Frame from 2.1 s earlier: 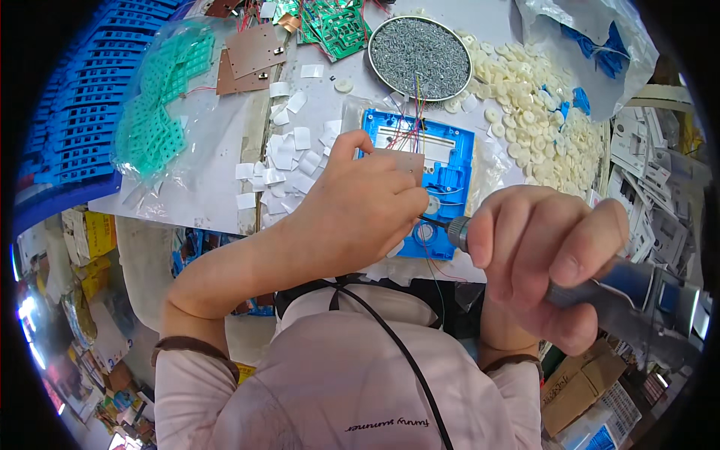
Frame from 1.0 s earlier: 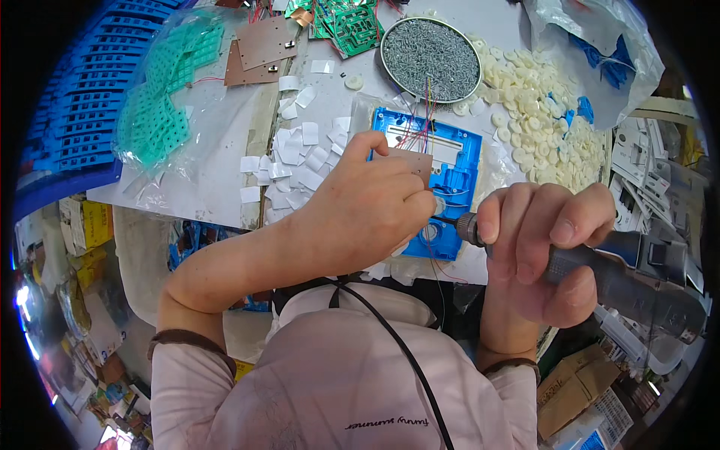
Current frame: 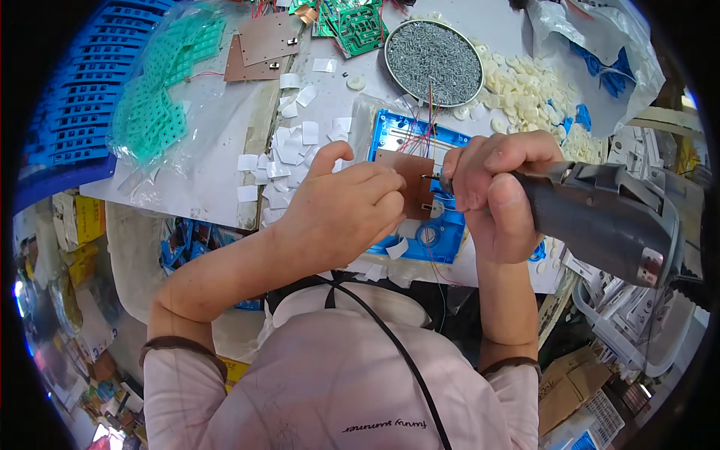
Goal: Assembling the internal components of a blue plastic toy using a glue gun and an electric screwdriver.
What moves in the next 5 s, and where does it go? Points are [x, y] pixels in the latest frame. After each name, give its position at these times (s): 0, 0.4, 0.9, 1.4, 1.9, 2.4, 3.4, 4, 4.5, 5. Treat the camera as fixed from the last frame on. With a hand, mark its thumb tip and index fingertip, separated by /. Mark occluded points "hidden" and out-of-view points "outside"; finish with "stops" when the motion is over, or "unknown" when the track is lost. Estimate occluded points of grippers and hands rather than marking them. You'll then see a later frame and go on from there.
gray electric screwdriver: [579, 211] [581, 214] [570, 200] [593, 301] [609, 281] [595, 275] [587, 284] [580, 268] [565, 267] [554, 275]
left hand: [385, 218]/[380, 214] [372, 221]/[364, 224] [369, 217]/[367, 214] [399, 230]/[406, 225] [418, 58]/[411, 54] [416, 34]/[402, 38] [354, 247]/[355, 233] [354, 212]/[363, 199] [338, 227]/[346, 216] [348, 227]/[350, 216]
right hand: [500, 184]/[496, 152] [496, 180]/[492, 153] [467, 188]/[481, 157] [548, 354]/[545, 274] [584, 303]/[571, 230] [548, 307]/[538, 225] [544, 302]/[536, 229] [530, 283]/[522, 210] [492, 279]/[493, 207] [402, 258]/[436, 218]

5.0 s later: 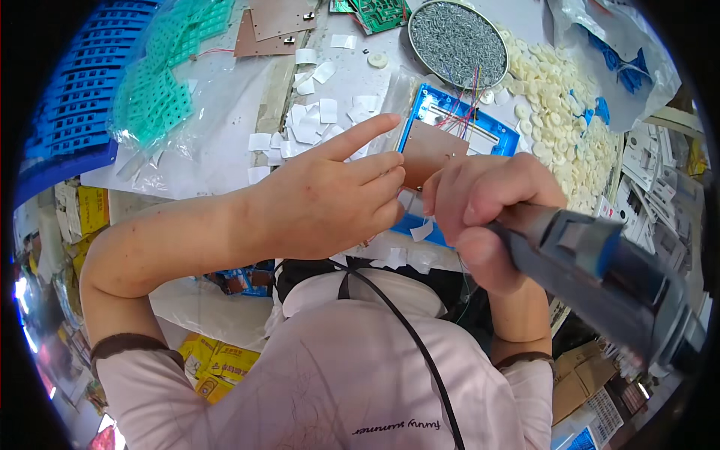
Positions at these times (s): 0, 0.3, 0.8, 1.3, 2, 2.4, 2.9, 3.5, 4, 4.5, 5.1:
gray electric screwdriver: [585, 270] [590, 247] [621, 291] [628, 284] [591, 163] [609, 138] [647, 221] stops
small copper foil tab: [422, 231] [422, 231] [422, 231] [422, 231] [422, 231] [422, 231] [422, 231] [433, 234] [440, 214] [439, 218] [427, 225]
left hand: [370, 212]/[372, 201] [387, 209]/[392, 193] [407, 211]/[414, 205] [414, 204]/[415, 189] [407, 226]/[405, 189] [395, 236]/[409, 192] [367, 245]/[380, 227] [394, 231]/[408, 218] [419, 229]/[428, 213] [414, 231]/[423, 218] [407, 232]/[412, 225]
right hand: [448, 249]/[479, 205] [483, 257]/[494, 198] [570, 361]/[567, 259] [597, 342]/[590, 232] [466, 118]/[472, 104] [524, 117]/[497, 67] [420, 259]/[453, 244] [432, 238]/[446, 234] [453, 221]/[463, 239] [446, 227]/[452, 227] [433, 227]/[433, 207]

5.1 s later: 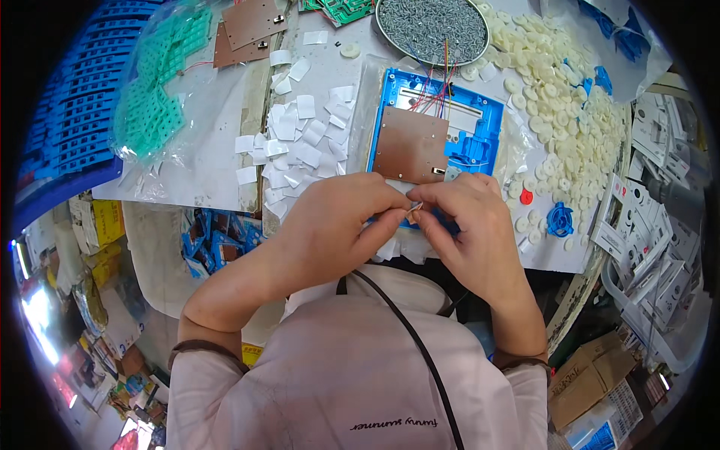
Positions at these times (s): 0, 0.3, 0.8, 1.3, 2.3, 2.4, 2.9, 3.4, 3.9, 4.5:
left hand: [392, 220]/[397, 212] [394, 211]/[394, 205] [383, 212]/[385, 204] [390, 212]/[393, 204] [400, 222]/[397, 221] [402, 221]/[399, 220] [399, 220]/[394, 218] [406, 219]/[404, 215] [399, 211]/[404, 204] [398, 213]/[397, 206]
right hand: [420, 213]/[417, 193] [417, 211]/[415, 194] [421, 211]/[417, 182] [419, 214]/[414, 187] [421, 232]/[423, 217] [421, 232]/[421, 216] [418, 230]/[417, 205] [426, 221]/[423, 206] [429, 217]/[429, 206] [430, 216]/[430, 204]

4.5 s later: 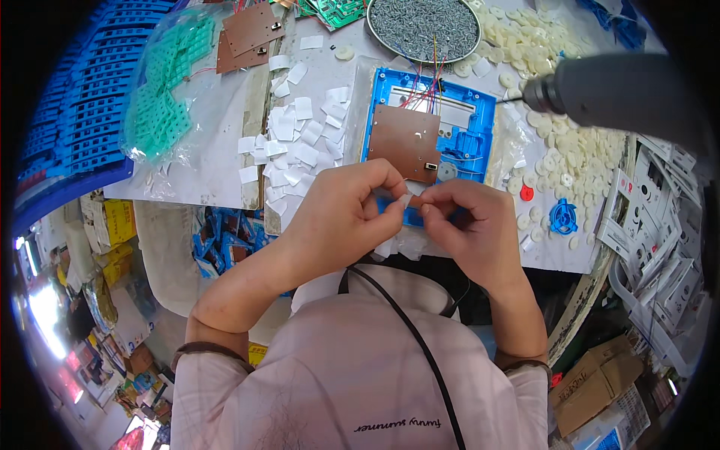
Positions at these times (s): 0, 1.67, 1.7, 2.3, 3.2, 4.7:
small copper foil tab: [414, 197] [397, 185] [397, 185] [388, 185] [384, 182] [382, 182]
small metal socket with red wires: hidden hidden hidden hidden [330, 153] [454, 218]
left hand: [393, 209]/[391, 202] [365, 195]/[366, 183] [365, 194]/[366, 183] [346, 220]/[341, 209] [363, 156]/[362, 161] [352, 210]/[372, 180]
right hand: [425, 211]/[425, 200] [400, 239]/[399, 188] [400, 240]/[399, 188] [404, 236]/[403, 190] [402, 244]/[392, 191] [462, 232]/[460, 219]

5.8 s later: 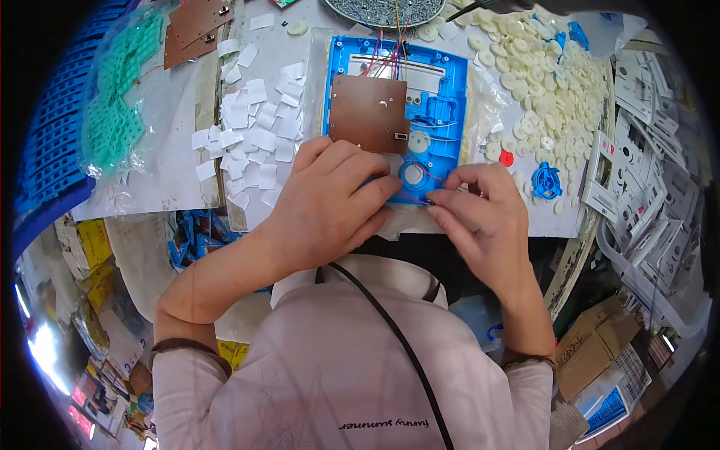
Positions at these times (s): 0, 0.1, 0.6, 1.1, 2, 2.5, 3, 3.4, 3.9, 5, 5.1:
bundle of thin colored wires: [390, 57] [390, 57] [390, 57] [390, 57] [390, 57] [386, 60] [420, 65] [386, 99] [375, 87] hidden hidden
left hand: [374, 216]/[394, 187] [373, 215]/[391, 188] [370, 212]/[391, 181] [389, 240]/[424, 207] [376, 183]/[400, 156] [371, 149]/[383, 124] [386, 71]/[374, 65] [388, 60]/[373, 59] [388, 44]/[384, 35] [405, 83]/[403, 77] [403, 88]/[401, 81]
right hand: [435, 214]/[436, 197] [433, 211]/[432, 194] [433, 213]/[432, 200] [438, 210]/[439, 196] [400, 80]/[425, 79] [394, 78]/[405, 78] [424, 63]/[429, 66] [380, 144]/[380, 137] [432, 67]/[406, 31] [421, 138]/[428, 137] [423, 138]/[427, 134]

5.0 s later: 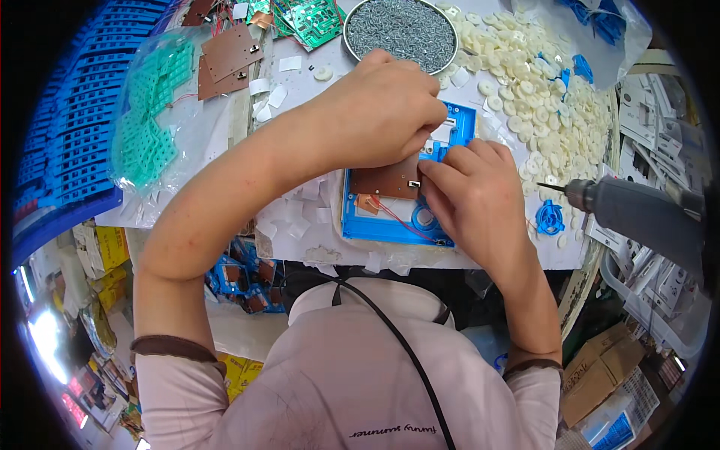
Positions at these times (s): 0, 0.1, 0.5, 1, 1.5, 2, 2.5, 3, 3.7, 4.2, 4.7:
bundle of thin colored wires: hidden hidden hidden hidden hidden hidden hidden hidden hidden [400, 117] [415, 115]
left hand: [419, 131]/[418, 125] [418, 135]/[416, 129] [414, 163]/[416, 156] [425, 138]/[424, 131] [425, 139]/[416, 135] [421, 137]/[415, 133] [419, 134]/[414, 135] [419, 133]/[425, 123] [430, 116]/[426, 109] [375, 101]/[374, 90] [406, 105]/[409, 98]
right hand: [432, 183]/[439, 182] [434, 183]/[438, 179] [443, 182]/[449, 177] [452, 173]/[450, 161] [443, 155]/[444, 147] [446, 158]/[443, 148] [443, 182]/[433, 156] [442, 181]/[435, 152] [433, 187]/[429, 151] [440, 198]/[434, 161] [430, 121]/[441, 113]

